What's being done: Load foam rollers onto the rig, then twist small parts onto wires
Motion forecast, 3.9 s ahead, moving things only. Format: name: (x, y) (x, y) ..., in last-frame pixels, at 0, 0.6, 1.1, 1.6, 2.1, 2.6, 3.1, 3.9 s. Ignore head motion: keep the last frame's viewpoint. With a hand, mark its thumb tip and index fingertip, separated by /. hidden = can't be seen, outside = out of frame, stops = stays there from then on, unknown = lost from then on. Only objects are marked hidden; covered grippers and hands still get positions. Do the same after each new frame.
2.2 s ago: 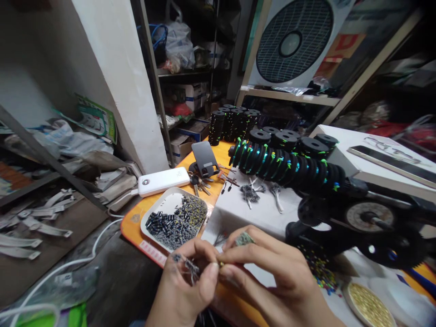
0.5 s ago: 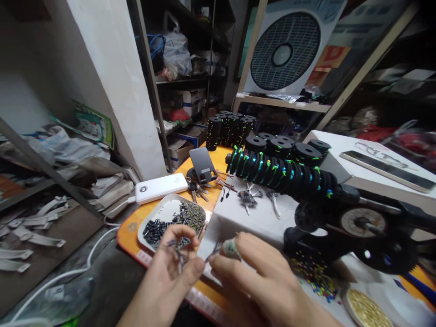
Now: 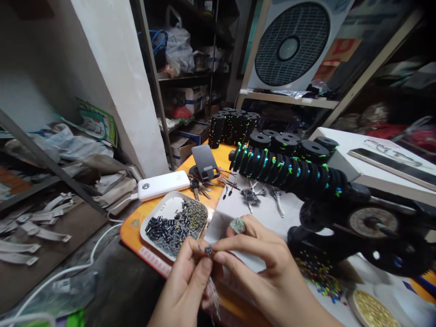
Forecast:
bundle of thin wires with grey beads: (209, 253) (192, 252) (192, 255) (186, 260) (189, 259) (192, 258) (178, 273) (169, 283)
small wire bunch with orange beads: (219, 245) (219, 245) (219, 245) (219, 245) (219, 245) (223, 252) (212, 264) (193, 258)
left hand: (209, 254)/(210, 266) (200, 254)/(196, 273) (199, 260)/(200, 281) (192, 256)/(191, 281) (207, 235)/(209, 245) (218, 252)/(215, 262) (217, 264)/(211, 278) (208, 260)/(205, 281)
right hand: (222, 252)/(212, 258) (228, 254)/(216, 262) (227, 260)/(212, 265) (223, 263)/(216, 274) (245, 241)/(253, 255) (241, 245)/(238, 252) (222, 263)/(214, 272) (230, 246)/(228, 261)

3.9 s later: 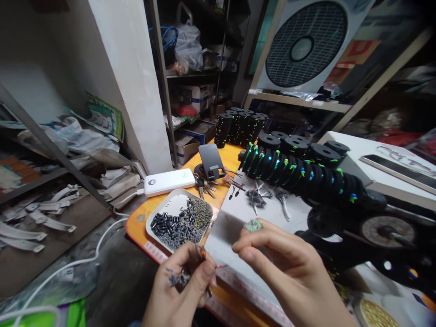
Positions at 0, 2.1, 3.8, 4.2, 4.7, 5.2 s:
bundle of thin wires with grey beads: (177, 279) (178, 302) (163, 291) (221, 268) (213, 247) (211, 253)
small wire bunch with orange beads: (202, 255) (207, 264) (197, 263) (208, 244) (217, 227) (217, 227)
left hand: (217, 259)/(211, 279) (203, 260)/(208, 276) (196, 256)/(194, 272) (229, 267)/(242, 250) (215, 249)/(223, 258) (218, 255)/(213, 264)
right hand: (239, 246)/(236, 261) (234, 273)/(230, 283) (236, 280)/(230, 283) (257, 262)/(246, 270) (238, 250)/(226, 253) (239, 255)/(227, 263)

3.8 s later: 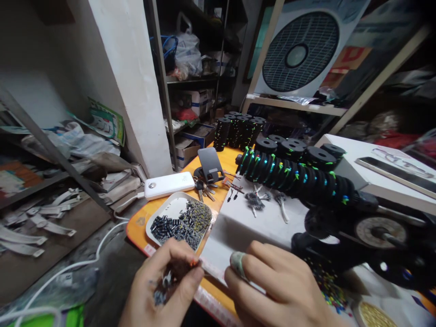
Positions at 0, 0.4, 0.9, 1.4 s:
bundle of thin wires with grey beads: (162, 291) (219, 270) (211, 249) (209, 254)
small wire bunch with orange beads: (195, 263) (206, 245) (215, 229) (215, 229)
left hand: (195, 257)/(192, 273) (228, 269)/(240, 252) (213, 250)/(221, 259) (216, 256)/(211, 265)
right hand: (233, 279)/(228, 284) (253, 262)/(242, 270) (235, 251)/(224, 254) (236, 256)/(225, 264)

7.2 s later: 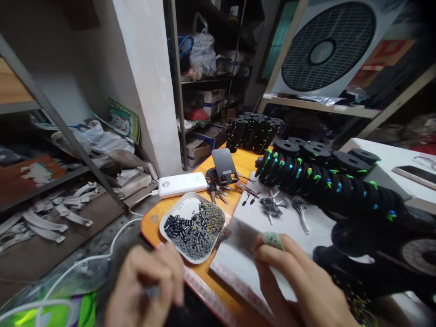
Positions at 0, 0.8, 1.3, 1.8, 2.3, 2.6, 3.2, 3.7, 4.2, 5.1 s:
bundle of thin wires with grey beads: (150, 292) (199, 209) (200, 267) (205, 276) (206, 277) (206, 276) (207, 274) (206, 276) (184, 287) (200, 271)
small black tube sleeve: hidden hidden (231, 265) (237, 275) (237, 274) (237, 272) (238, 271) (240, 271) (240, 279) hidden
left hand: (161, 247)/(155, 267) (205, 207)/(202, 206) (230, 259)/(229, 262) (233, 267)/(235, 271) (233, 266)/(235, 270) (234, 265)/(235, 266) (236, 264)/(235, 264) (238, 266)/(236, 266) (239, 282)/(234, 282) (234, 258)/(240, 280)
right hand: (268, 272)/(255, 267) (262, 268)/(255, 275) (264, 279)/(266, 301) (261, 294)/(276, 313) (262, 296)/(277, 313) (262, 293)/(275, 312) (261, 291)/(274, 306) (260, 288)/(271, 306) (251, 290)/(237, 278) (266, 268)/(245, 267)

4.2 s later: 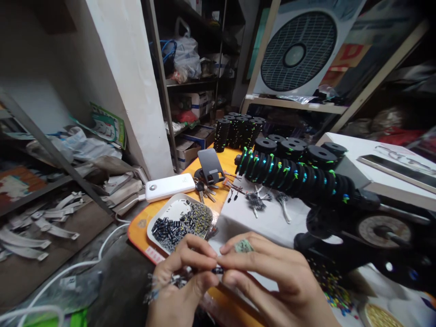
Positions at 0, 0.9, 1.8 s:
bundle of thin wires with grey beads: (163, 284) (183, 269) (152, 270)
left hand: (217, 273)/(212, 274) (216, 252)/(222, 272) (203, 248)/(192, 249)
right hand: (228, 278)/(213, 268) (240, 256)/(222, 259) (221, 275)/(216, 288)

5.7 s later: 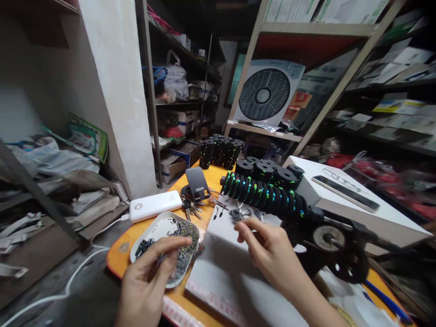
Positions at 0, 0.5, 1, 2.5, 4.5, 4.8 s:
bundle of thin wires with grey beads: (155, 265) hidden hidden (183, 300) hidden hidden
small wire bunch with orange beads: (199, 250) (217, 246) hidden (207, 297) hidden hidden
left hand: (182, 248)/(186, 243) (240, 245)/(237, 258) unknown

